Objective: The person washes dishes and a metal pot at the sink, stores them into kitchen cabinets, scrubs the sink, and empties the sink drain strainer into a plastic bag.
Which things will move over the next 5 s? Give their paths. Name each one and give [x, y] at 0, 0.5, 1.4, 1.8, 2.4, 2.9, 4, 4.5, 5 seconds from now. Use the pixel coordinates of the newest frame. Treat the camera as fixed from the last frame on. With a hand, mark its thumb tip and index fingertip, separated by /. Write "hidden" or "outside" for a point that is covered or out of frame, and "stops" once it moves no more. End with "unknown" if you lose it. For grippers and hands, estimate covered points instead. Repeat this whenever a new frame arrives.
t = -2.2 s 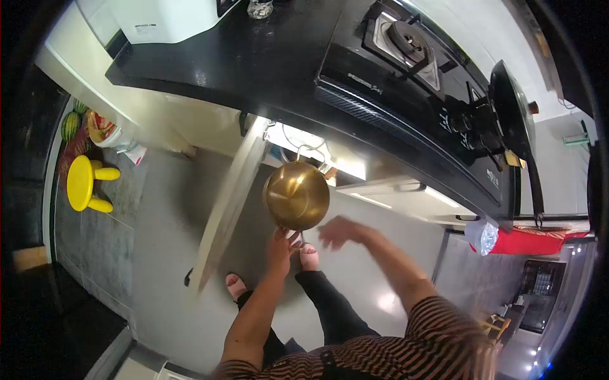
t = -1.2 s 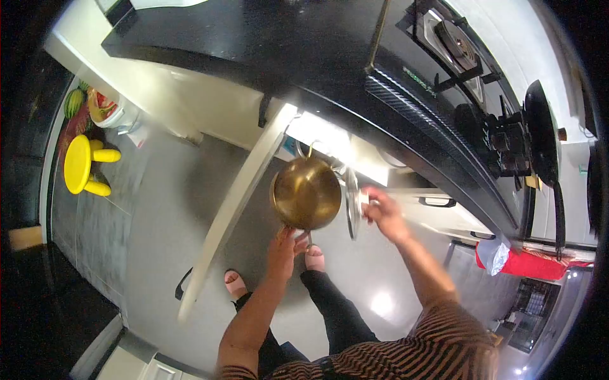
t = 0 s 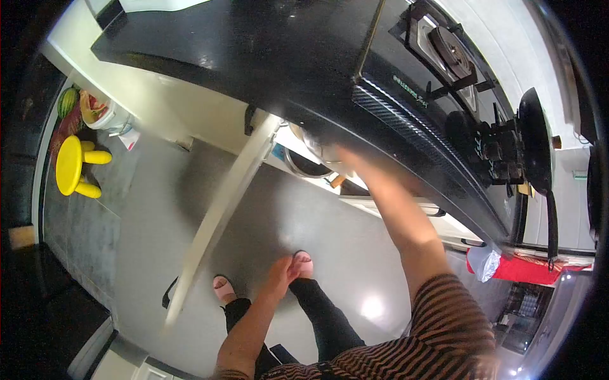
glass pot lid: [325, 152] [316, 137] hidden hidden hidden hidden hidden hidden hidden
cream cabinet door with black handle: [219, 217] [219, 217] [236, 225] [285, 238] [337, 171] [362, 200] hidden hidden hidden
left hand: [287, 259]/[292, 258] [209, 299]/[213, 295] [189, 326]/[201, 312] [301, 348]/[301, 323] [424, 234]/[415, 229] [405, 281]/[403, 284] outside outside outside
right hand: [330, 136]/[338, 130] [327, 122]/[332, 116] [358, 379]/outside outside outside outside outside outside outside

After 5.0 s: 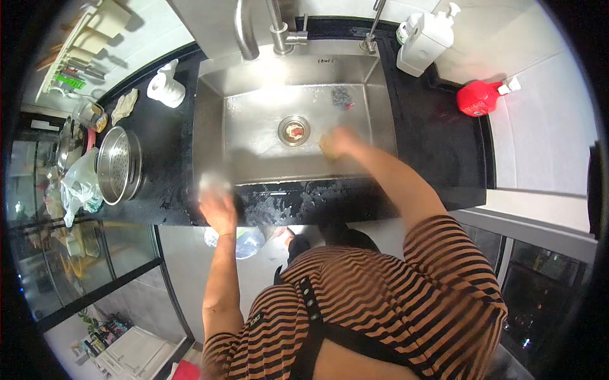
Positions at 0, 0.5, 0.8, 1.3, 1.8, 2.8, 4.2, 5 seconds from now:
yellow-brown sponge: [330, 145] [328, 91] [304, 111] [314, 98] [291, 101] [317, 102] [227, 153] [281, 143]
right hand: [329, 149]/[332, 139] [326, 95]/[335, 90] [312, 112]/[313, 106] [323, 102]/[323, 93] [301, 106]/[299, 98] [323, 104]/[323, 102] [225, 149]/[225, 150] [282, 142]/[283, 142]

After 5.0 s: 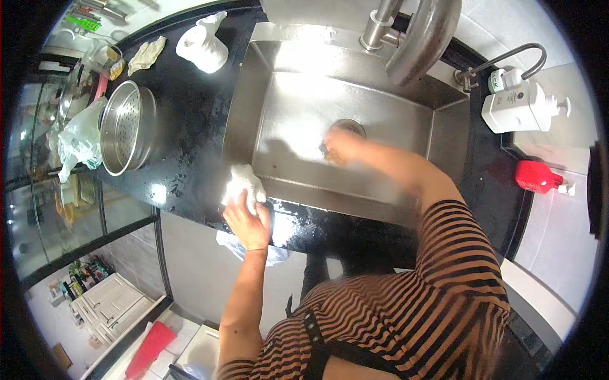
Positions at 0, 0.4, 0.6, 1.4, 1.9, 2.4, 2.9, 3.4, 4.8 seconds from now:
yellow-brown sponge: [330, 149] [274, 168] [289, 162] [355, 136] [391, 122] [391, 196] [364, 119] [413, 132] [413, 132]
metal drain strainer basket: [349, 132] [349, 132] [349, 132] [349, 132] [349, 132] [349, 132] [349, 132] [349, 132] [383, 163]
right hand: [332, 149]/[333, 150] [279, 178]/[277, 173] [344, 152]/[341, 149] [355, 138]/[356, 134] [391, 125]/[395, 119] [394, 195]/[391, 192] [362, 128]/[369, 122] [353, 162]/[348, 152] [389, 172]/[382, 165]

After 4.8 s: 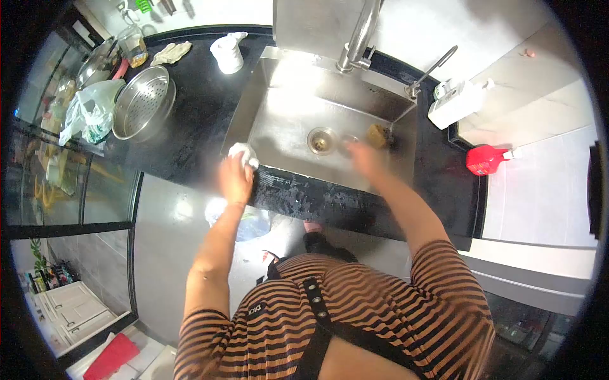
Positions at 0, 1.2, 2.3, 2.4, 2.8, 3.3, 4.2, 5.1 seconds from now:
white cleaning cloth: [243, 156] [201, 134] stops
metal drain strainer basket: [350, 147] [331, 143] [341, 156] [341, 158] [343, 160] [340, 157] [322, 150] [332, 163]
left hand: [246, 167]/[240, 152] [226, 217]/[228, 209] [228, 214]/[225, 184] [231, 217]/[233, 183] [230, 226]/[239, 205] [223, 183]/[231, 194] [226, 198]/[227, 200] [235, 210]/[231, 208]
right hand: [356, 152]/[350, 148] [342, 151]/[340, 146] [350, 165]/[349, 161] [351, 166]/[350, 162] [353, 168]/[352, 165] [350, 165]/[349, 160] [331, 157]/[330, 152] [340, 170]/[340, 166]

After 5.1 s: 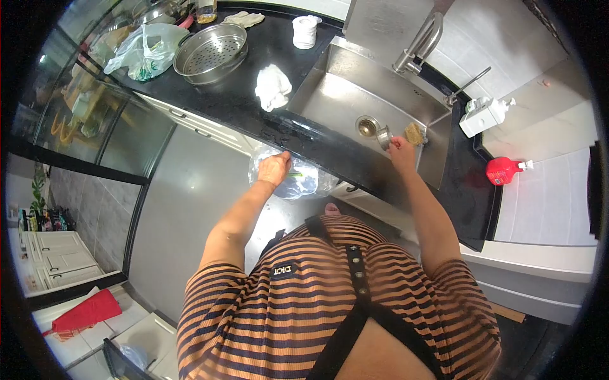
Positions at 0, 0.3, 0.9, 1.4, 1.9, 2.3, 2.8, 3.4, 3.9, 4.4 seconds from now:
metal drain strainer basket: [384, 139] [384, 140] [386, 134] [388, 125] [393, 116] [356, 129] [295, 163] [290, 164] [290, 167] [296, 169]
clear bluish plastic bag: [293, 177] [290, 175] [290, 174] [292, 173] [292, 173] [290, 175] [288, 176] [286, 178] [286, 177] [278, 172]
left hand: [289, 162]/[286, 159] [295, 151]/[292, 149] [288, 153]/[293, 147] [282, 153]/[292, 145] [281, 149]/[293, 146] [283, 149]/[293, 145] [286, 144]/[293, 141] [287, 143]/[289, 140] [285, 143]/[289, 140] [272, 177]/[271, 173]
right hand: [391, 145]/[391, 143] [391, 146]/[390, 144] [392, 141]/[392, 138] [396, 131]/[395, 129] [400, 122]/[399, 120] [367, 137]/[365, 133] [307, 166]/[306, 163] [308, 163]/[306, 161] [307, 165]/[305, 162] [309, 168]/[307, 166]

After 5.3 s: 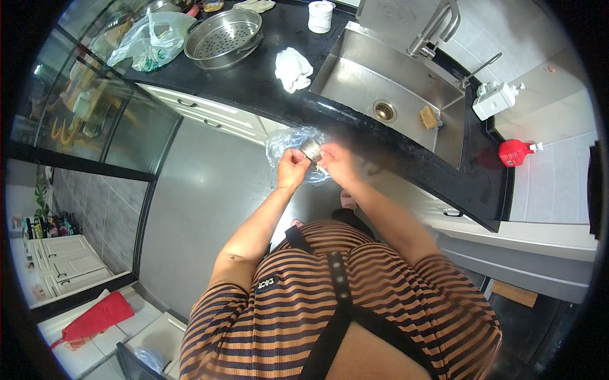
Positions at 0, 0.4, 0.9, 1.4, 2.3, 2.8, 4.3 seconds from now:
metal drain strainer basket: [311, 150] [307, 153] [306, 153] [310, 150] [315, 147] [302, 150] [299, 150]
left hand: [306, 160]/[302, 158] [303, 160]/[299, 160] [301, 161]/[299, 159] [302, 162]/[298, 161] [306, 147]/[304, 147] [291, 149]/[295, 149] [282, 141]/[295, 140]
right hand: [323, 152]/[319, 150] [320, 153]/[318, 152] [318, 152]/[314, 150] [324, 151]/[320, 148] [326, 147]/[323, 144] [312, 164]/[311, 162] [317, 167]/[303, 148]

